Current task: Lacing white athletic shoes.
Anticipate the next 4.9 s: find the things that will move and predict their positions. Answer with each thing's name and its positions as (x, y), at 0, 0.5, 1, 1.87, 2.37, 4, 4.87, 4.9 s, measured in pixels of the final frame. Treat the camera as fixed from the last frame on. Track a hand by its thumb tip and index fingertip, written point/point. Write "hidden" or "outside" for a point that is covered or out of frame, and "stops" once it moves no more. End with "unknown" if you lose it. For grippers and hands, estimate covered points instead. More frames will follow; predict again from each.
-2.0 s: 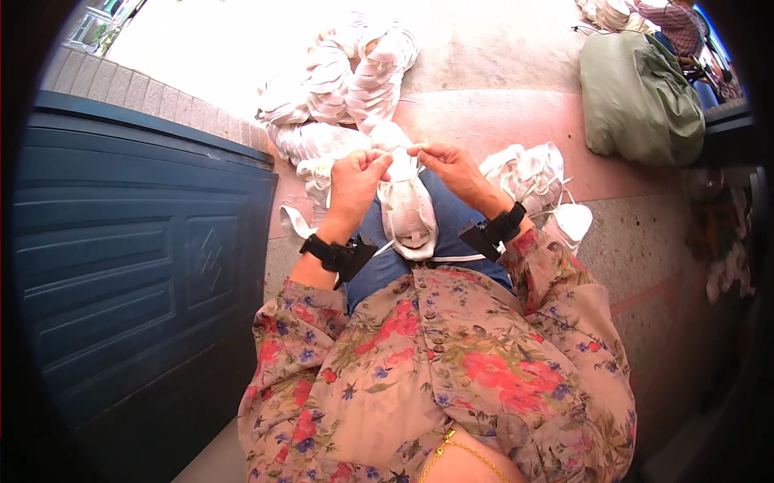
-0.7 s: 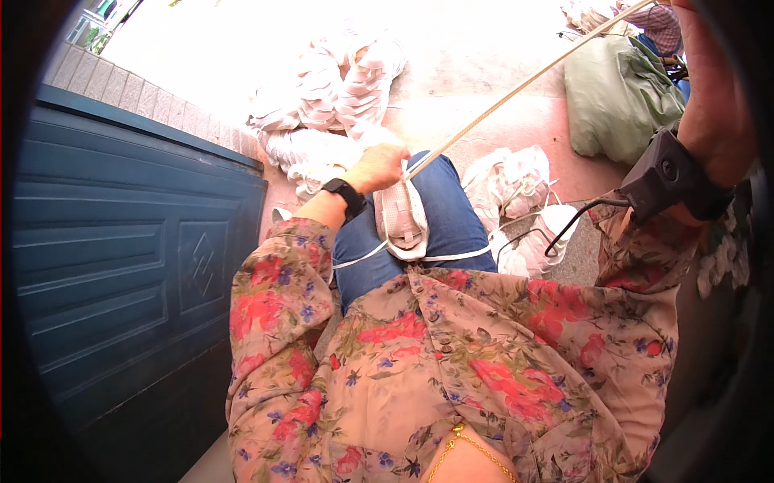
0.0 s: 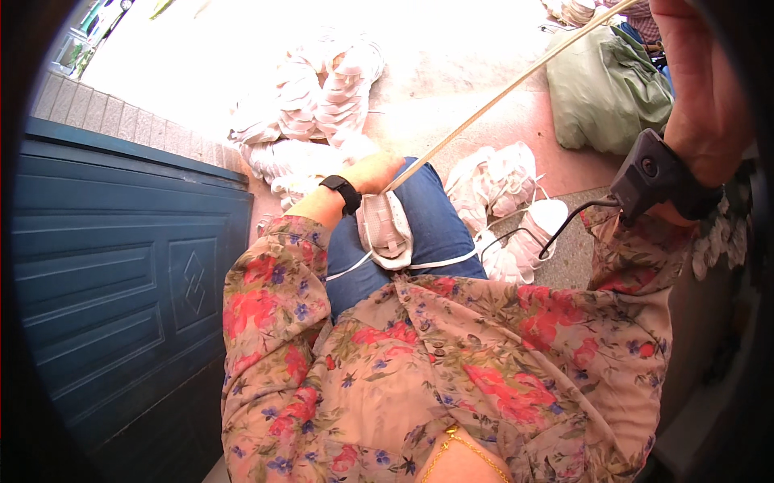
flat white shoelace: (484, 110) (446, 118) (394, 182) (397, 184) (394, 184) (380, 186) (374, 192) (374, 192)
left hand: (392, 178)/(396, 169) (392, 168)/(397, 162) (353, 188)/(351, 191) (359, 187)/(361, 178) (361, 184)/(360, 193) (127, 209)/(129, 217) (355, 205)/(354, 207) (354, 204)/(353, 208)

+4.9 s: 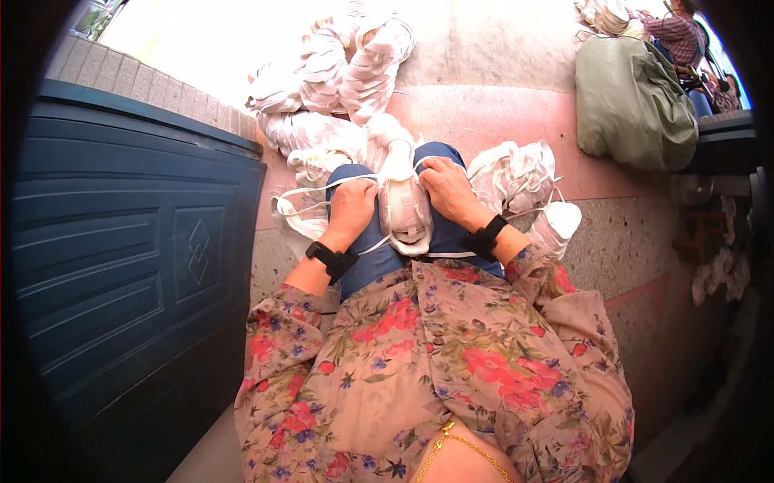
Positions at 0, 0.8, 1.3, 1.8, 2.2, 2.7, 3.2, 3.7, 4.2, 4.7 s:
flat white shoelace: (397, 176) (402, 178) (401, 178) (401, 179) (409, 176) (408, 167) (434, 175) (402, 177) (402, 178) (466, 157)
left hand: (375, 187)/(374, 190) (385, 184)/(381, 188) (401, 197)/(387, 196) (394, 195)/(391, 197) (397, 177)/(395, 176) (401, 162)/(399, 160) (387, 162)/(389, 154) (372, 175)/(372, 159) (369, 169)/(370, 156) (421, 174)/(427, 176)
right hand: (426, 181)/(426, 180) (422, 187)/(424, 187) (416, 192)/(430, 189) (427, 192)/(427, 190) (420, 194)/(416, 187) (411, 185)/(410, 179) (706, 104)/(701, 115) (400, 191)/(402, 192) (441, 147)/(444, 166) unknown

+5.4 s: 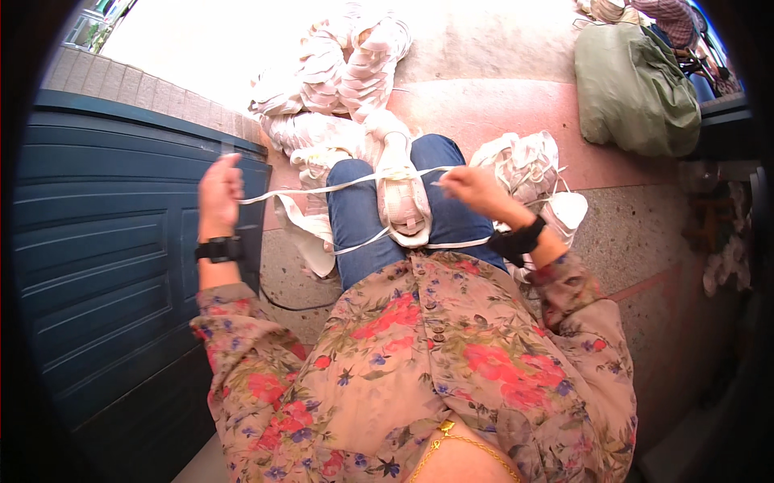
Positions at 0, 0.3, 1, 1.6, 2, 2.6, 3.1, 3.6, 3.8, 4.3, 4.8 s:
left hand: (230, 159)/(237, 158) (370, 190)/(376, 190) (372, 190)/(370, 194) (379, 191)/(378, 192) (389, 195)/(374, 196) (400, 175)/(394, 175) (404, 163)/(398, 161) (375, 170)/(375, 161) (377, 174)/(377, 157) (364, 172)/(363, 161) (365, 170)/(366, 157)
right hand: (448, 179)/(447, 183) (427, 183)/(430, 184) (421, 187)/(419, 185) (425, 182)/(426, 183) (419, 194)/(425, 188) (417, 192)/(414, 184) (419, 169)/(417, 169) (555, 81)/(546, 91) (412, 177)/(412, 185) (391, 192)/(392, 191) (512, 145)/(509, 160)

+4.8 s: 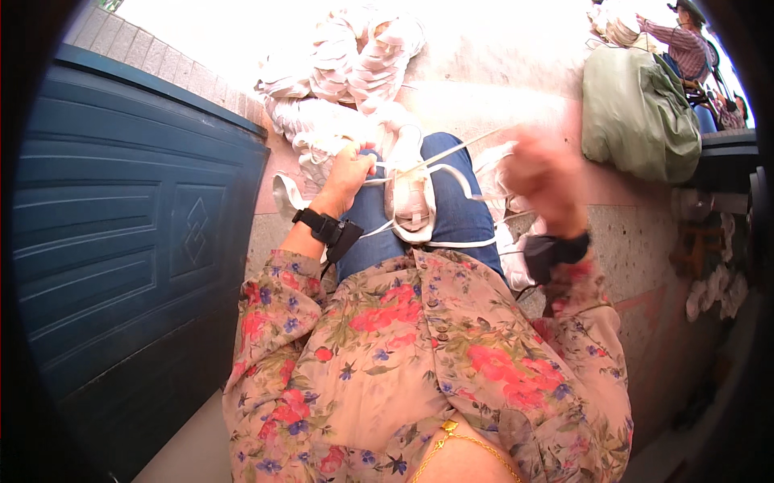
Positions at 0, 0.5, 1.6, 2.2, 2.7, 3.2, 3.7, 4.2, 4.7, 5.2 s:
flat white shoelace: (409, 170) (467, 177) (386, 177) (424, 182) (415, 181) (415, 173) (413, 177) (414, 174) (418, 172) (411, 179)
left hand: (375, 159)/(377, 146) (409, 177)/(409, 177) (319, 135)/(321, 135) (405, 181)/(400, 178) (401, 182)/(396, 181) (401, 183)/(396, 185) (416, 186)/(418, 189) (410, 189)/(404, 191) (416, 188)/(411, 182) (413, 199)/(403, 205)
right hand: (534, 150)/(529, 164) (725, 208)/(713, 221) (425, 216)/(435, 219) (460, 184)/(467, 183) (424, 200)/(425, 200) (431, 200)/(430, 189) (430, 193)/(432, 189) (430, 194)/(432, 192) (433, 187)/(442, 184) (435, 180)/(434, 182)

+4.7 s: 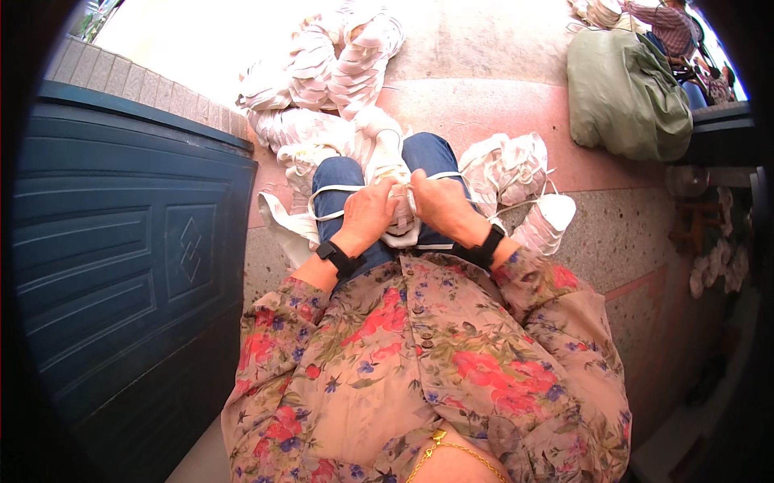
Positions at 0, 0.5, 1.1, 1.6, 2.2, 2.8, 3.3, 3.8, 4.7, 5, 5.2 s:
flat white shoelace: (397, 178) (389, 185) (390, 185) (387, 186) (389, 184) (387, 181) (390, 190) (389, 190) (383, 190) (384, 190) (390, 188)
left hand: (395, 194)/(391, 188) (393, 206)/(384, 212) (394, 208)/(387, 213) (381, 203)/(384, 190) (377, 193)/(374, 169) (380, 189)/(379, 164) (189, 254)/(190, 244) (322, 188)/(323, 180) (363, 203)/(366, 193) (368, 195)/(369, 193) (380, 190)/(374, 193)
right hand: (413, 191)/(421, 188) (414, 185)/(414, 186) (403, 188)/(403, 190) (397, 194)/(395, 184) (405, 186)/(399, 180) (395, 187)/(393, 184) (556, 192)/(554, 192) (433, 179)/(428, 166) (413, 189)/(400, 178) (411, 194)/(402, 186) (412, 190)/(407, 183)

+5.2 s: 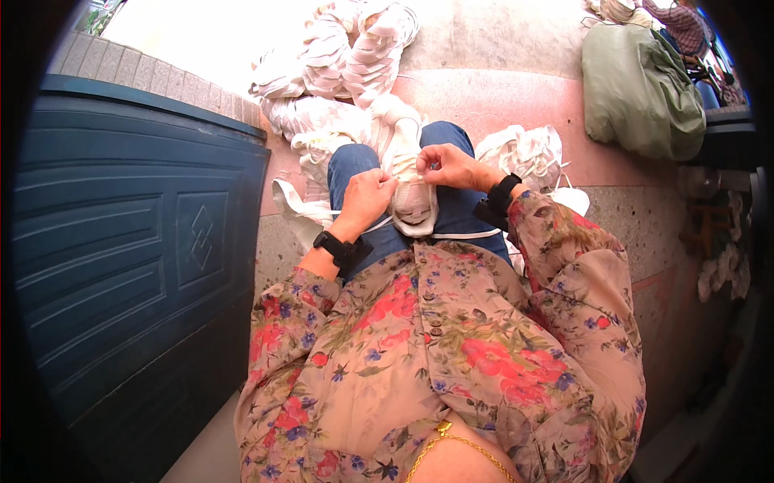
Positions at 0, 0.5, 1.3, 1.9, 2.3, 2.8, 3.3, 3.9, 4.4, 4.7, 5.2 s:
left hand: (395, 178)/(388, 180) (371, 177)/(365, 188) (401, 183)/(398, 173) (374, 178)/(363, 189) (326, 131)/(335, 148) (372, 180)/(371, 171) (224, 123)/(229, 120) (381, 192)/(381, 191) (382, 183)/(380, 184) (392, 184)/(385, 185) (394, 194)/(387, 187)
right hand: (426, 179)/(421, 172) (420, 175)/(417, 161) (423, 180)/(433, 180) (460, 170)/(468, 170) (444, 168)/(436, 154) (601, 100)/(589, 84) (521, 160)/(516, 156) (437, 178)/(441, 182) (432, 182)/(436, 182) (432, 182)/(442, 184) (433, 186)/(436, 180)

